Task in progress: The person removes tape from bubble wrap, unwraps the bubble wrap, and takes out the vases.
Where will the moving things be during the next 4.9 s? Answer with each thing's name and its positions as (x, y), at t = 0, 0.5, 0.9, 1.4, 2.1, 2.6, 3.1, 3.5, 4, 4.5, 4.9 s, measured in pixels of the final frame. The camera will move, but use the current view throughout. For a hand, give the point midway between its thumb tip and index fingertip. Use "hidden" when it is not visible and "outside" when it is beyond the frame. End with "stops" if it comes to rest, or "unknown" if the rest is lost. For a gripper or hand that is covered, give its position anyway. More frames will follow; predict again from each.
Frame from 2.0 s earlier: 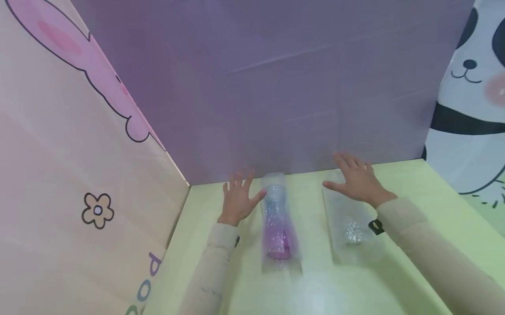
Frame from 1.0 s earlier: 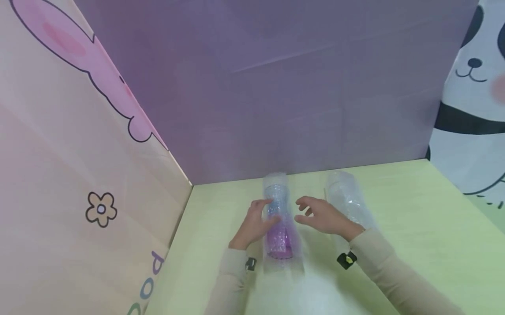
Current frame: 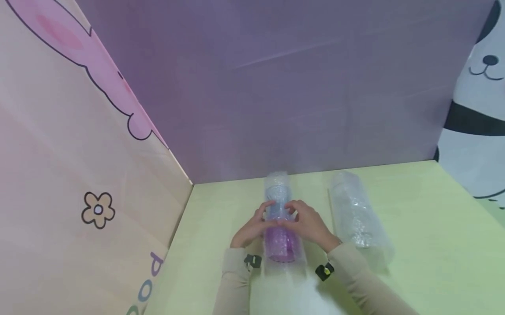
right hand: (282, 215) (284, 215) (284, 215) (290, 215) (291, 214) (289, 212) (289, 212) (290, 212) (290, 211) (295, 212) (295, 211)

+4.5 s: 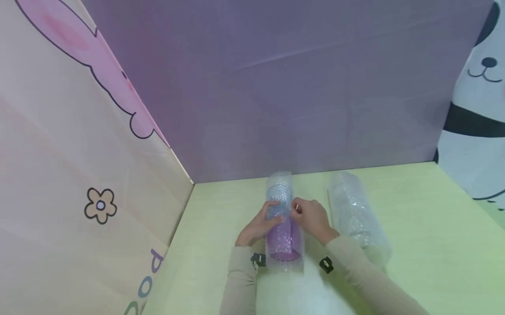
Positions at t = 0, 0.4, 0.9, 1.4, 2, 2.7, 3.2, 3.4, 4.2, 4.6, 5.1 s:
clear bubble wrap sheet: (282, 222) (282, 222) (282, 222) (283, 223) (286, 223) (290, 223) stops
right hand: (295, 211) (294, 210) (298, 210) (302, 211) (308, 212) (312, 212) (303, 226) (301, 230) (302, 231) (303, 230) (307, 231)

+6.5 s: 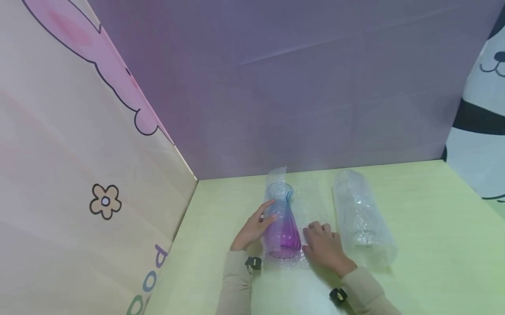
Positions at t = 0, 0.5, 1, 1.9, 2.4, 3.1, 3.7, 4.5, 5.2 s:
clear bubble wrap sheet: (294, 222) (294, 223) (294, 222) (291, 222) (292, 222) (290, 221) (286, 222) (283, 223) (281, 223)
left hand: (276, 207) (274, 208) (279, 213) (273, 214) (271, 214) (263, 210) (253, 215) (246, 220) (240, 223)

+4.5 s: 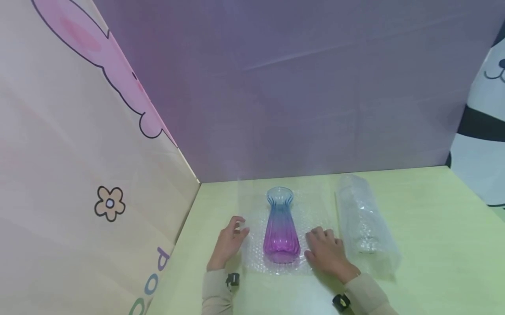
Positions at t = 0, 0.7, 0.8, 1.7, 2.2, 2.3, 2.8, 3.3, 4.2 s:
left hand: (248, 224) (242, 227) (242, 228) (240, 234) (241, 237) (240, 238) (241, 237) (241, 233) (254, 219)

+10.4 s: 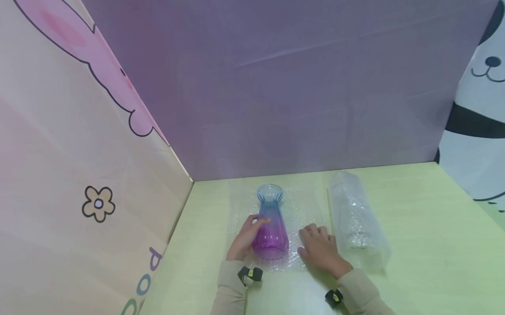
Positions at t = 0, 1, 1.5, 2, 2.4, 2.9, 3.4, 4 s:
blue and purple glass vase: (271, 223) (271, 221) (271, 217) (270, 214) (269, 211) (267, 207) stops
left hand: (267, 217) (267, 215) (266, 210) (266, 208) (264, 205) stops

